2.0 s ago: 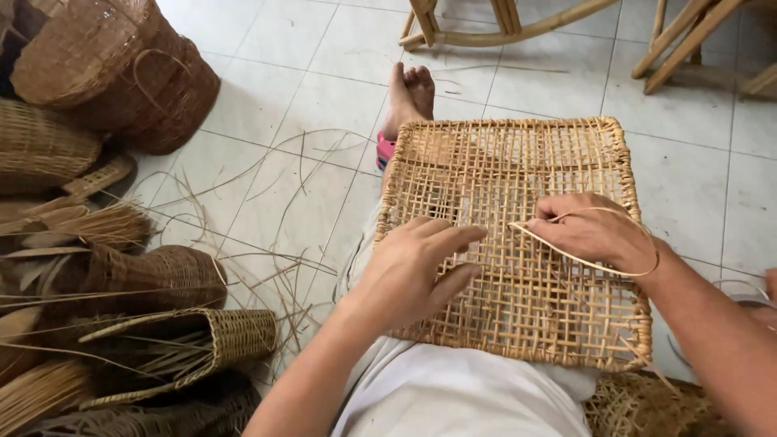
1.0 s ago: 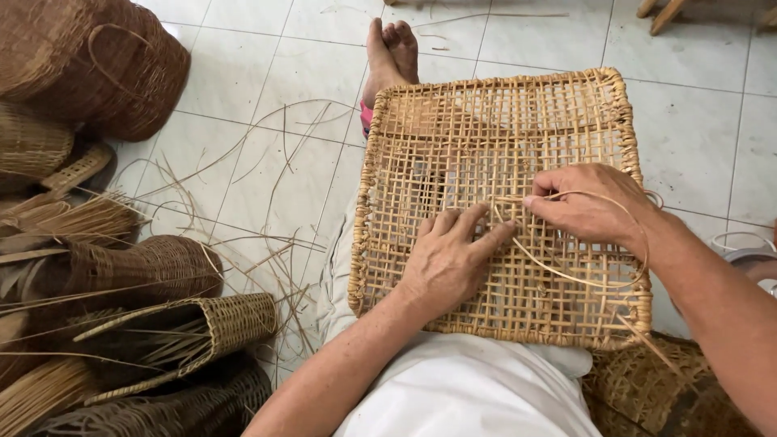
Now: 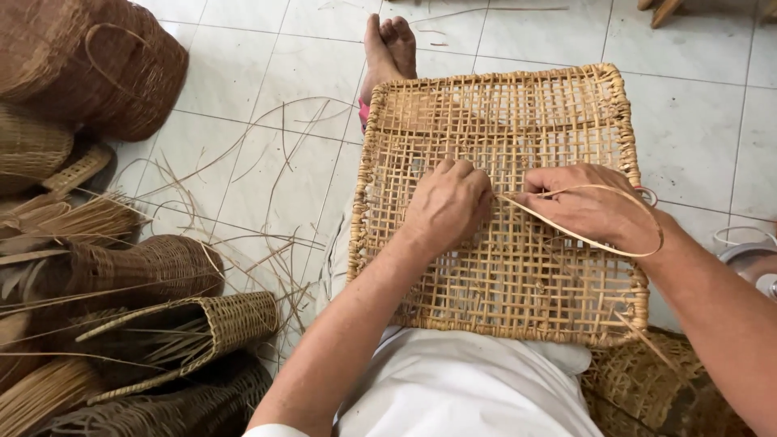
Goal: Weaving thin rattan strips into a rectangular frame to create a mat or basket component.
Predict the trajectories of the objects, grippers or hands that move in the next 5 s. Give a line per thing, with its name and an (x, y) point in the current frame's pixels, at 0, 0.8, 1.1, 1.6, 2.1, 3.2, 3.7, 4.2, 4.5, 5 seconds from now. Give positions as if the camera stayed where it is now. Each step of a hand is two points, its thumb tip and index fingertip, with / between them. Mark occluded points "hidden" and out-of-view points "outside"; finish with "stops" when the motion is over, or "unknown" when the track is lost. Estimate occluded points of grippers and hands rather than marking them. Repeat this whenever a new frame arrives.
thin rattan strip: (643, 254) (553, 171) (528, 154) (452, 178) (424, 169) (357, 168) (355, 156) (357, 163) (355, 156) (383, 117)
red-handled scissors: (643, 197) (645, 206) (618, 203) (596, 200) (634, 201) (606, 206) hidden hidden hidden (597, 244)
left hand: (492, 190)/(480, 193) (353, 141)/(349, 123) (453, 199)/(456, 192) (389, 156)/(395, 158) (384, 161)/(403, 139) (435, 152)/(428, 155) (434, 155)/(421, 155) (433, 153)/(419, 155) (433, 153)/(419, 154) (348, 165)/(311, 122)
right hand: (510, 197)/(552, 206) (492, 223)/(536, 202) (485, 197)/(521, 184) (496, 202)/(497, 202) (522, 211)/(524, 197) (503, 204)/(504, 205) (510, 197)/(510, 197) (506, 203)/(507, 197) (503, 205)/(504, 198) (519, 199)/(512, 203)

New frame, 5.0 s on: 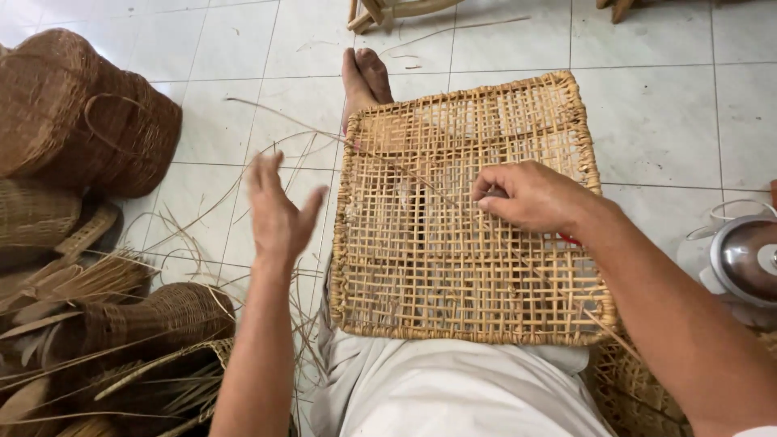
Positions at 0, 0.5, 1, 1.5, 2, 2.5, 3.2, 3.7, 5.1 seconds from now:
thin rattan strip: (346, 142) (332, 144) (332, 142) (339, 143) (286, 137) (318, 134) (555, 174) (599, 186) (566, 283)
red-handled scissors: (566, 237) (630, 263) hidden hidden hidden hidden hidden hidden (592, 153)
left hand: (324, 190)/(283, 155) (341, 206)/(353, 225) (344, 205)/(328, 181) (399, 194)/(417, 169) (356, 163)/(365, 155) (189, 92)/(193, 88) (435, 159)/(444, 134) (460, 169)/(465, 149) (491, 272)/(488, 228)
right hand: (485, 203)/(481, 208) (566, 187)/(596, 142) (571, 197)/(597, 148) (574, 203)/(613, 142) (578, 193)/(596, 135) (537, 169)/(533, 132) (462, 203)/(467, 177) (455, 169)/(486, 184) (500, 201)/(516, 209)

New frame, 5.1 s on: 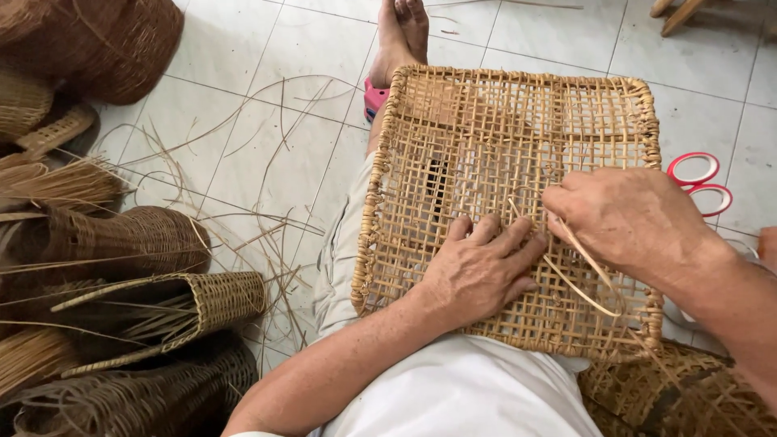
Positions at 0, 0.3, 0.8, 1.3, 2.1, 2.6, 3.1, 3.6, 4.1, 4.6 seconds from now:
thin rattan strip: (614, 311) (601, 321) (656, 273) (638, 282) (650, 278) (645, 276) (668, 269) (662, 269) (686, 264) (695, 260)
red-handled scissors: (682, 187) (654, 194) hidden hidden hidden hidden hidden hidden hidden hidden
left hand: (536, 283)/(544, 238) (535, 284)/(535, 248) (536, 284)/(547, 241) (537, 283)/(547, 241) (539, 284)/(546, 242) (532, 253)/(532, 210) (504, 215)/(493, 206) (511, 225)/(503, 202) (549, 247)/(551, 184) (573, 281)/(572, 201)
right hand: (560, 212)/(578, 224) (536, 225)/(555, 229) (554, 192)/(588, 215) (536, 201)/(568, 220) (560, 203)/(584, 224) (566, 207)/(587, 222) (568, 209)/(584, 221) (574, 208)/(581, 220) (564, 211)/(571, 204) (606, 205)/(616, 213)

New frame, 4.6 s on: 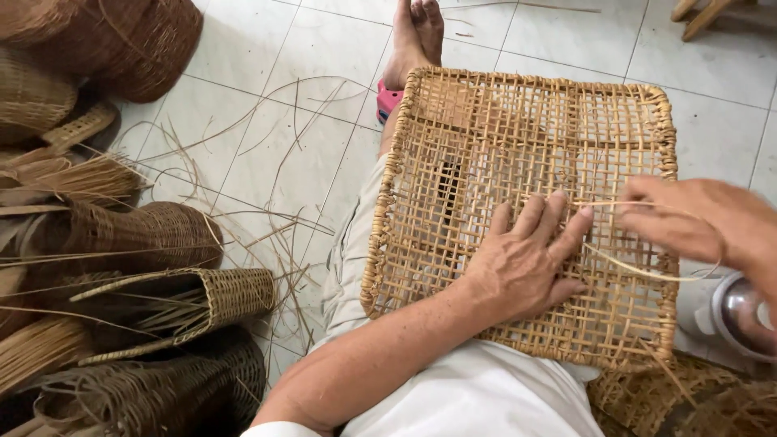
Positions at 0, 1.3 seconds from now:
thin rattan strip: (710, 269) (646, 285)
right hand: (620, 212)/(629, 220) (560, 171)/(560, 169)

